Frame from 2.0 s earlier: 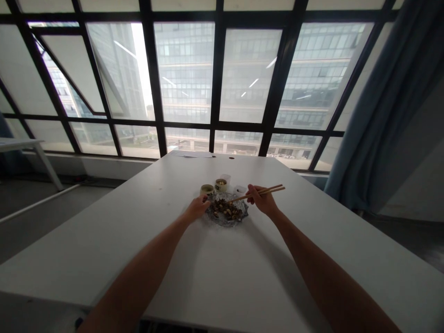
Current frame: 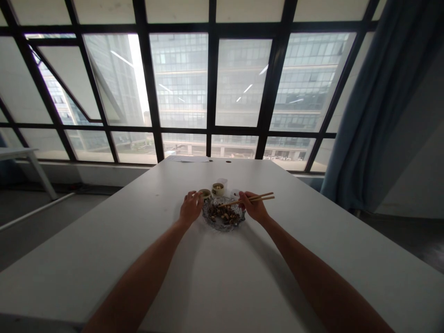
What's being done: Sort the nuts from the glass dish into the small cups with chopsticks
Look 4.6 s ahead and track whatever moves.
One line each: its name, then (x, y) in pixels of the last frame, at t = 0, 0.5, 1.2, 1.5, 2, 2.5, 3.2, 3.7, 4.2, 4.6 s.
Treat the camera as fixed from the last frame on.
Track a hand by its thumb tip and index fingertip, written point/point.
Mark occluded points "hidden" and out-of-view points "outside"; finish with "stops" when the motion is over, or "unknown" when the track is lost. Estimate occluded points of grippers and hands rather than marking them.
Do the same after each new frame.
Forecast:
wooden chopsticks: (250, 199) (250, 200) (263, 194) (257, 201) (259, 199) (259, 197) (247, 203) (246, 202) (247, 202) (253, 200)
left hand: (200, 200)/(202, 193) (198, 207)/(199, 201) (198, 207)/(199, 202) (199, 205)/(198, 200) (198, 204)/(198, 197) (201, 201)/(200, 193) (208, 203)/(206, 201) (207, 204)/(206, 201) (207, 203)/(206, 201) (199, 200)/(201, 193)
right hand: (239, 193)/(239, 203) (239, 193)/(240, 204) (261, 183)/(255, 193) (249, 192)/(251, 203) (251, 191)/(251, 200) (255, 186)/(253, 202) (238, 194)/(238, 207) (237, 195)/(237, 206) (239, 194)/(237, 205) (253, 185)/(249, 199)

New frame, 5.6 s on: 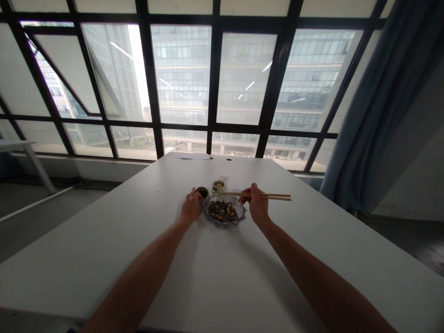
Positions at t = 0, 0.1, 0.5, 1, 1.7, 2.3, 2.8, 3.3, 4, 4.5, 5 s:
wooden chopsticks: (254, 195) (256, 187) (237, 171) (251, 186) (251, 191) (239, 192) (238, 193) (237, 195) (232, 196) (235, 197) (245, 188)
left hand: (199, 205)/(202, 199) (199, 205)/(202, 198) (198, 206)/(202, 197) (200, 204)/(202, 193) (209, 199)/(201, 206) (208, 203)/(203, 209) (208, 203)/(203, 209) (208, 203)/(203, 209) (208, 203)/(203, 208) (208, 202)/(204, 207) (198, 201)/(199, 193)
right hand: (256, 182)/(244, 194) (257, 175)/(244, 186) (231, 162)/(233, 172) (243, 175)/(244, 192) (242, 179)/(247, 196) (228, 186)/(231, 197) (228, 188)/(232, 198) (225, 192)/(231, 202) (221, 196)/(227, 202) (223, 194)/(230, 203) (236, 180)/(240, 194)

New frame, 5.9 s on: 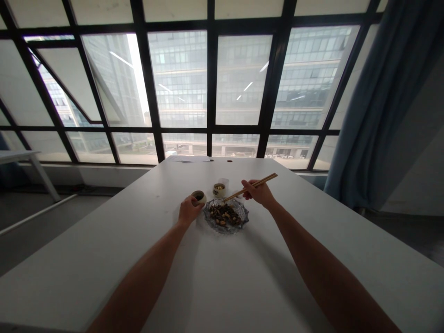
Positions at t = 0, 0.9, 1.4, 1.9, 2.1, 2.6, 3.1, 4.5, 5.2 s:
wooden chopsticks: (250, 188) (257, 184) (238, 197) (247, 189) (245, 194) (245, 194) (258, 186) (240, 178) (241, 195)
left hand: (201, 204)/(197, 201) (201, 204)/(199, 198) (210, 202)/(206, 202) (209, 205)/(209, 205) (208, 205)/(209, 206) (208, 205)/(209, 207) (199, 199)/(202, 197) (201, 207)/(202, 203) (201, 204)/(203, 195)
right hand: (240, 179)/(244, 191) (249, 175)/(253, 188) (226, 195)/(232, 203) (237, 184)/(243, 195) (234, 188)/(240, 198) (231, 192)/(240, 202) (252, 176)/(252, 187) (232, 169)/(233, 181) (227, 193)/(235, 201)

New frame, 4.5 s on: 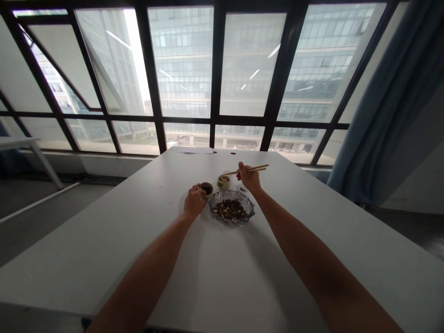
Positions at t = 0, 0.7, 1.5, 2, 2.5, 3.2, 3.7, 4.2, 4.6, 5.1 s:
wooden chopsticks: (246, 170) (247, 187) (250, 184) (250, 185) (255, 182) (264, 173) (265, 168) (265, 169) (270, 168) (268, 168)
small translucent plastic cup: (228, 175) (228, 175) (228, 175) (228, 175) (228, 175) (228, 175) (228, 175) (232, 172) (235, 169) (237, 180)
left hand: (204, 198)/(206, 194) (205, 196)/(206, 187) (212, 194)/(207, 204) (212, 194)/(207, 205) (212, 194)/(207, 205) (207, 186)/(206, 192) (226, 173)/(220, 165) (232, 178)/(232, 164) (232, 177)/(238, 161) (235, 182)/(234, 168)
right hand: (238, 161)/(239, 173) (233, 185)/(240, 194) (237, 181)/(244, 192) (236, 184)/(245, 193) (243, 173)/(247, 186) (256, 161)/(256, 175) (264, 156)/(260, 167) (266, 159)/(261, 169) (272, 157)/(266, 167) (270, 156)/(266, 167)

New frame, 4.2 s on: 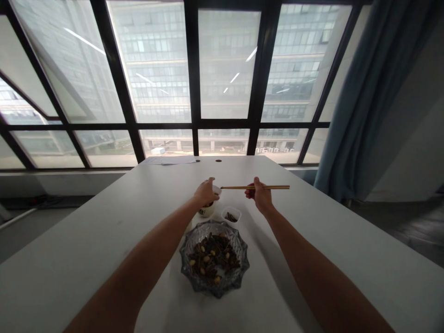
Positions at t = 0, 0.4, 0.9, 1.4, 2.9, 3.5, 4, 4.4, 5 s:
wooden chopsticks: (255, 187) (262, 185) (260, 185) (242, 186) (231, 199) (225, 205) (237, 188) (235, 187) (225, 193)
small translucent plastic cup: (216, 191) (218, 189) (222, 205) stops
left hand: (217, 197)/(215, 179) (216, 198)/(221, 176) (220, 206)/(218, 186) (180, 237)/(182, 214) (183, 232)/(180, 208) (185, 232)/(183, 211) stops
right hand: (255, 174)/(251, 186) (262, 172)/(257, 184) (260, 170)/(256, 184) (239, 170)/(237, 186) (213, 193)/(224, 207) (206, 207)/(220, 216) (229, 170)/(231, 188) (228, 169)/(228, 188) (216, 181)/(213, 199)

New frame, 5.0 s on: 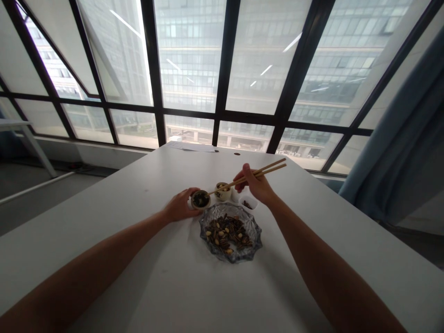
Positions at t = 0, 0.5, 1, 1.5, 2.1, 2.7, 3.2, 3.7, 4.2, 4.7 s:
wooden chopsticks: (250, 177) (234, 203) (246, 186) (245, 188) (253, 176) (272, 172) (242, 202) (235, 205) (243, 190) (240, 193)
right hand: (244, 163)/(235, 182) (218, 194)/(231, 208) (228, 182)/(235, 194) (226, 189)/(237, 199) (245, 163)/(248, 177) (255, 157)/(260, 181) (223, 196)/(240, 209) (218, 205)/(232, 213) (224, 185)/(236, 198) (221, 194)/(232, 203)

